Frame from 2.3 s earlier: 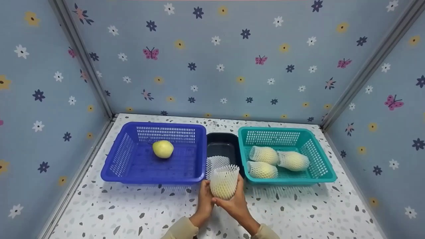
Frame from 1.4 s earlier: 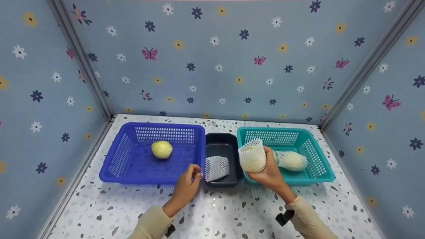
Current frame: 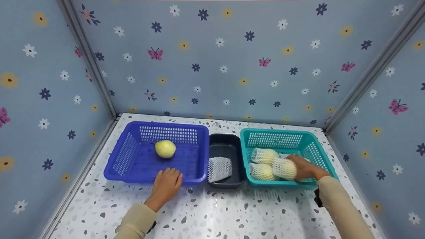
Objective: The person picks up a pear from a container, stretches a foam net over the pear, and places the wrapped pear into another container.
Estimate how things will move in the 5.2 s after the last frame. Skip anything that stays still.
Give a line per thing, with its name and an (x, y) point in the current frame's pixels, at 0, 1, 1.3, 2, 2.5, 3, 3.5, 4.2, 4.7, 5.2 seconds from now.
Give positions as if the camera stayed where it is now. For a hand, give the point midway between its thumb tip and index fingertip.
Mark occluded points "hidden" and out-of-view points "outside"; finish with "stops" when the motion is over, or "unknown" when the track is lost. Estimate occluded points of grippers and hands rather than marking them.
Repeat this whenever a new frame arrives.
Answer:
yellow pear: (165, 149) (165, 149) (165, 149) (165, 149) (166, 150) (167, 149) (167, 148) (168, 148) (168, 148) (171, 141)
left hand: (176, 172) (177, 172) (175, 170) (163, 143) (157, 137) unknown
right hand: (282, 167) (280, 166) (278, 162) (253, 176) stops

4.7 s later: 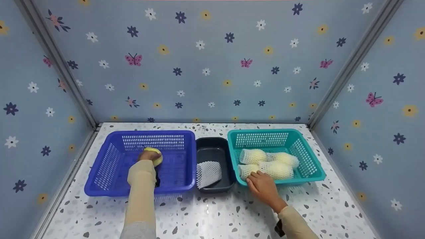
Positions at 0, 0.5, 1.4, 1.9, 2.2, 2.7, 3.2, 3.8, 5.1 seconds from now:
yellow pear: (153, 157) (156, 149) (180, 143) (196, 159) (202, 167) (212, 176) (215, 184) (215, 196) (214, 206)
left hand: (148, 155) (153, 144) (175, 141) (191, 156) (197, 165) (206, 173) (209, 179) (210, 194) (208, 205)
right hand: (242, 178) (242, 178) (242, 178) (242, 178) (239, 170) (211, 171) (210, 180) (210, 193) (208, 203)

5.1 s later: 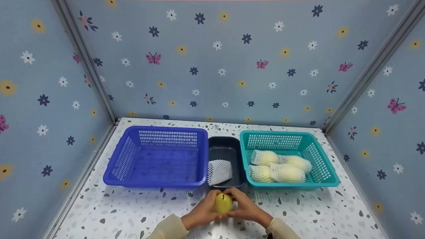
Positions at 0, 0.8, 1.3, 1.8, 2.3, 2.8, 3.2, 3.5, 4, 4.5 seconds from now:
white foam net: (220, 171) (220, 171) (220, 171) (217, 172) (214, 173) (219, 169) (220, 164) (223, 162) (232, 163) (238, 167)
right hand: (218, 200) (219, 199) (219, 173) (210, 163) (212, 165) (218, 160) (223, 154) (227, 151) (240, 152) (248, 158)

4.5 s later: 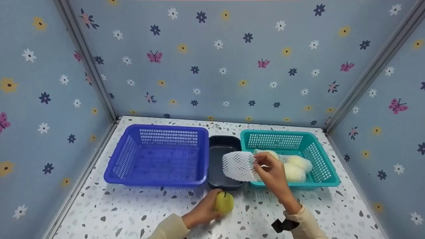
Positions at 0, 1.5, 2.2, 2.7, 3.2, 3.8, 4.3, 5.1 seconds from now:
white foam net: (239, 166) (238, 169) (233, 171) (239, 181) (227, 178) (229, 184) (226, 193) (225, 199)
left hand: (216, 200) (217, 160) (215, 156) (224, 163) (220, 165) (217, 172) (214, 182) (210, 188)

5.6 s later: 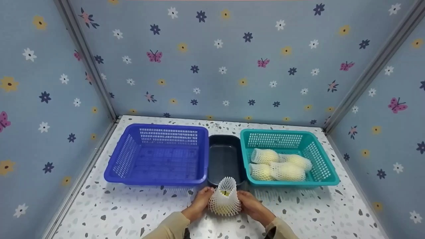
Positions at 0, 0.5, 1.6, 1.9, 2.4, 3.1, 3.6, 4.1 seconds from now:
yellow pear: (224, 202) (224, 204) (222, 200) (223, 196) (226, 192) (223, 188) (225, 190) (234, 183)
white foam net: (225, 198) (224, 198) (222, 196) (223, 193) (226, 190) (223, 187) (225, 188) (233, 181)
left hand: (209, 187) (208, 189) (206, 187) (206, 184) (211, 182) (211, 178) (212, 181) (216, 181)
right hand: (227, 190) (227, 191) (225, 188) (226, 185) (226, 183) (230, 177) (221, 186) (228, 179)

